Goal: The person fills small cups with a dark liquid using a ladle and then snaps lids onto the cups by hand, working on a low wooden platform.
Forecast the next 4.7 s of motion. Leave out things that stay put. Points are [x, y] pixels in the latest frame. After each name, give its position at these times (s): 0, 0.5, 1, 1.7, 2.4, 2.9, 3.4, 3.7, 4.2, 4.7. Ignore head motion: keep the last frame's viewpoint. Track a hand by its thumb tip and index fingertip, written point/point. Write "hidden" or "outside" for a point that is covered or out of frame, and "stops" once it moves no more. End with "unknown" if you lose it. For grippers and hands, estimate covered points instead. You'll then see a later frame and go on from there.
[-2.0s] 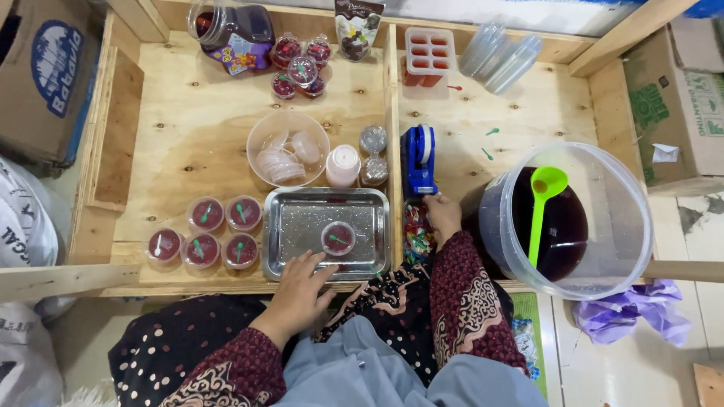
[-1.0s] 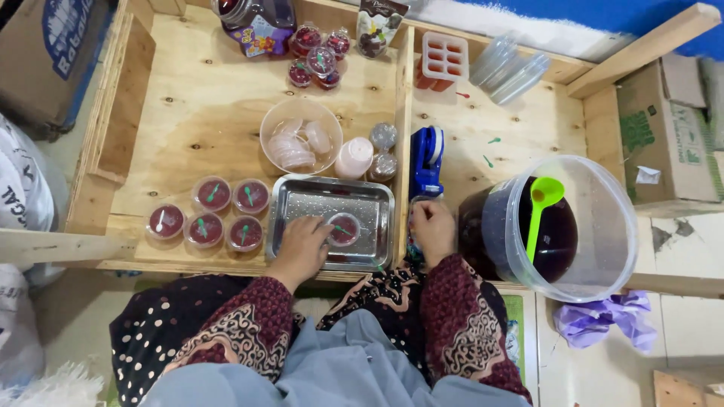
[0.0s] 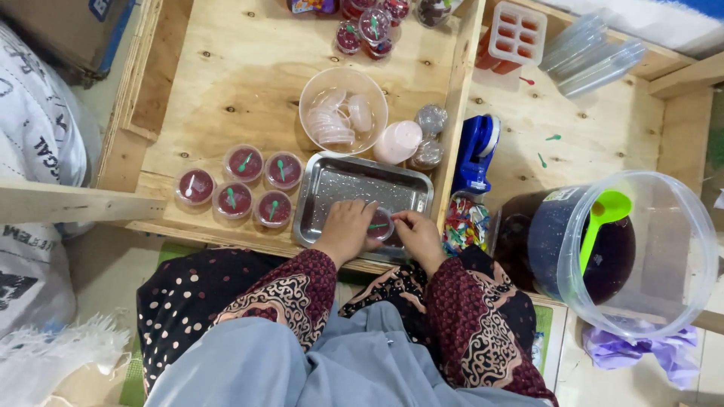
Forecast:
left hand: [380, 243]/[375, 203] [370, 219]/[372, 207] [379, 226]/[377, 222] [374, 226]/[374, 220] [374, 231]/[370, 225] [375, 220]/[372, 204] stops
right hand: [394, 225]/[391, 219] [389, 230]/[389, 228] [387, 230]/[384, 228] [394, 229]/[394, 229] [388, 231]/[388, 233] [388, 229]/[389, 233] [389, 230]/[389, 233] [388, 230]/[387, 235] [386, 232]/[389, 235] [392, 229]/[398, 224]

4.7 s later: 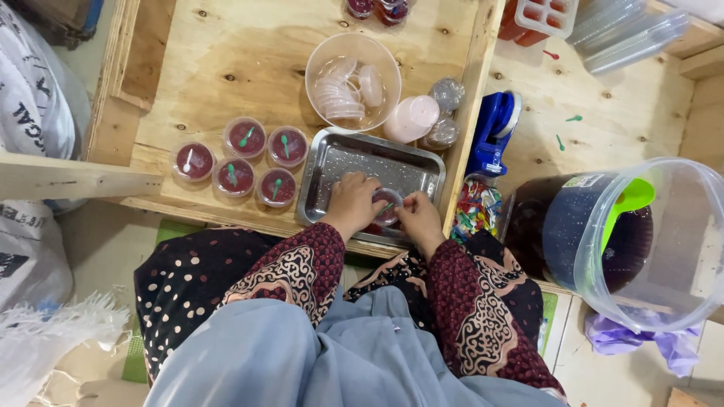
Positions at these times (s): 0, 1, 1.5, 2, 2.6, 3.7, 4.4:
lidded cup of dark red liquid with green mini spoon: [386, 207] [378, 200] [292, 132] [220, 108] [218, 115] [232, 110] [232, 110]
left hand: [383, 204]/[376, 189] [365, 197]/[362, 184] [246, 133]/[251, 117] [171, 100]/[175, 88] [177, 98]/[186, 96] [288, 165]/[279, 144] [394, 263]/[399, 234]
right hand: [397, 211]/[404, 207] [388, 202]/[389, 195] [306, 156]/[304, 119] [247, 119]/[230, 96] [250, 122]/[239, 107] [382, 260]/[387, 243] [410, 246]/[411, 232]

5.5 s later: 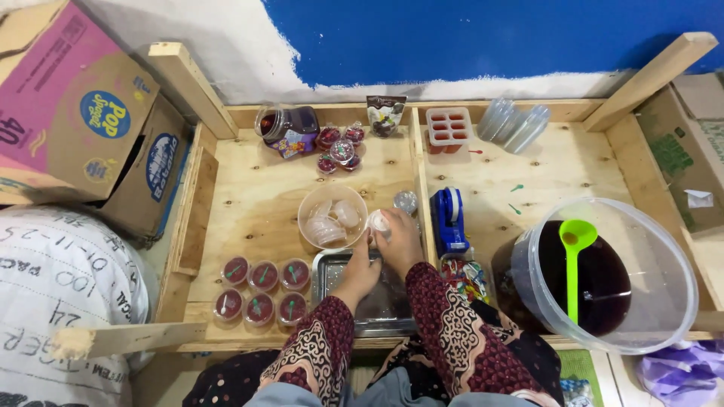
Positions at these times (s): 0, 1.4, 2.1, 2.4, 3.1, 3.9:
green plastic ladle: [572, 260] [561, 248] [544, 237] [547, 241] [548, 269] [575, 286]
small clear plastic cup: [379, 222] [411, 348] [411, 342] [411, 339] [423, 344] [469, 333]
left hand: [380, 263]/[366, 229] [409, 367]/[391, 316] [415, 368]/[403, 319] [417, 368]/[405, 317] [430, 374]/[417, 315] [477, 367]/[467, 309]
right hand: [375, 233]/[381, 210] [576, 291]/[577, 285] [537, 299]/[538, 294] [573, 295]/[565, 288] [613, 298]/[612, 289] [645, 309]/[641, 301]

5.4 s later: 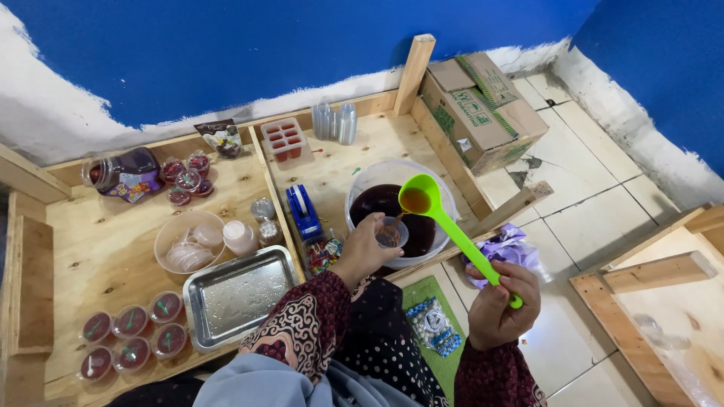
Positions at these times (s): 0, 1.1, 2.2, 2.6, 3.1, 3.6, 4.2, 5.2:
green plastic ladle: [452, 232] [435, 232] [441, 231] [443, 237] [445, 248] [442, 253] [426, 239] [431, 242]
small clear plastic cup: [390, 234] [376, 232] [373, 237] [377, 238] [379, 239] [381, 242] [367, 250] [365, 261]
left hand: [398, 255]/[381, 216] [392, 246]/[368, 213] [388, 252]/[367, 218] [385, 258]/[368, 219] [387, 260]/[371, 220] [390, 264]/[374, 224] [383, 264]/[360, 226] [382, 278]/[358, 241]
right hand: [504, 288]/[505, 282] [449, 247]/[451, 248] [485, 251]/[484, 250] [495, 277]/[501, 273] [498, 311]/[503, 302] [491, 317]/[498, 312] [446, 252]/[449, 249] [480, 261]/[481, 260]

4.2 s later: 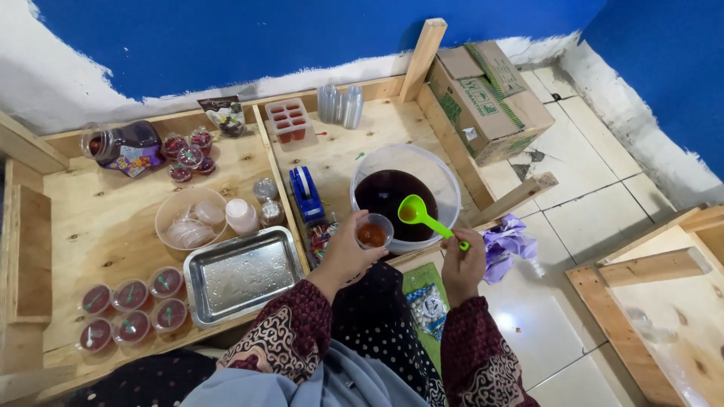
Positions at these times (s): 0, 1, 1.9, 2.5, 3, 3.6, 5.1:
green plastic ladle: [433, 224] [439, 226] [437, 251] [446, 255] [443, 226] [419, 223] [446, 249]
small clear plastic cup: [373, 233] [370, 243] [379, 240] [388, 236] [378, 241] [367, 242] [382, 235]
left hand: [389, 247]/[366, 209] [387, 261]/[364, 223] [388, 260]/[373, 220] [397, 259]/[384, 217] [392, 260]/[373, 222] [383, 260]/[362, 222] [390, 258]/[376, 216]
right hand: [453, 237]/[455, 235] [488, 247]/[488, 246] [502, 321]/[514, 312] [497, 335]/[505, 327] [479, 252]/[480, 252] [434, 227]/[435, 226] [510, 332]/[522, 322]

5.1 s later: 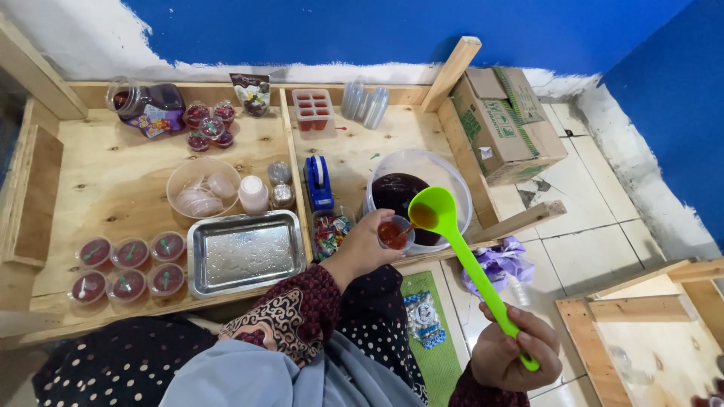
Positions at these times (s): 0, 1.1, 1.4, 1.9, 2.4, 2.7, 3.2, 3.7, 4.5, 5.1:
green plastic ladle: [465, 257] [449, 233] [432, 232] [438, 235] [452, 242] [450, 254] [445, 260] [439, 261] [425, 236] [375, 220]
small clear plastic cup: [395, 234] [384, 236] [378, 237] [380, 238] [381, 241] [382, 240] [383, 241] [385, 241] [356, 261] [287, 320]
left hand: [399, 258]/[392, 214] [396, 258]/[382, 215] [391, 256]/[376, 215] [391, 260]/[377, 220] [387, 263]/[377, 222] [388, 262]/[379, 221] [388, 264]/[379, 220] [390, 265]/[382, 220] [368, 282]/[352, 240] [296, 344]/[284, 296]
right hand: [517, 345]/[529, 337] [468, 251]/[472, 251] [439, 243]/[441, 241] [471, 247]/[470, 246] [499, 287]/[505, 284] [496, 321]/[505, 313] [484, 335]/[498, 328] [475, 331]/[490, 328] [453, 247]/[459, 244] [352, 290]/[353, 279]

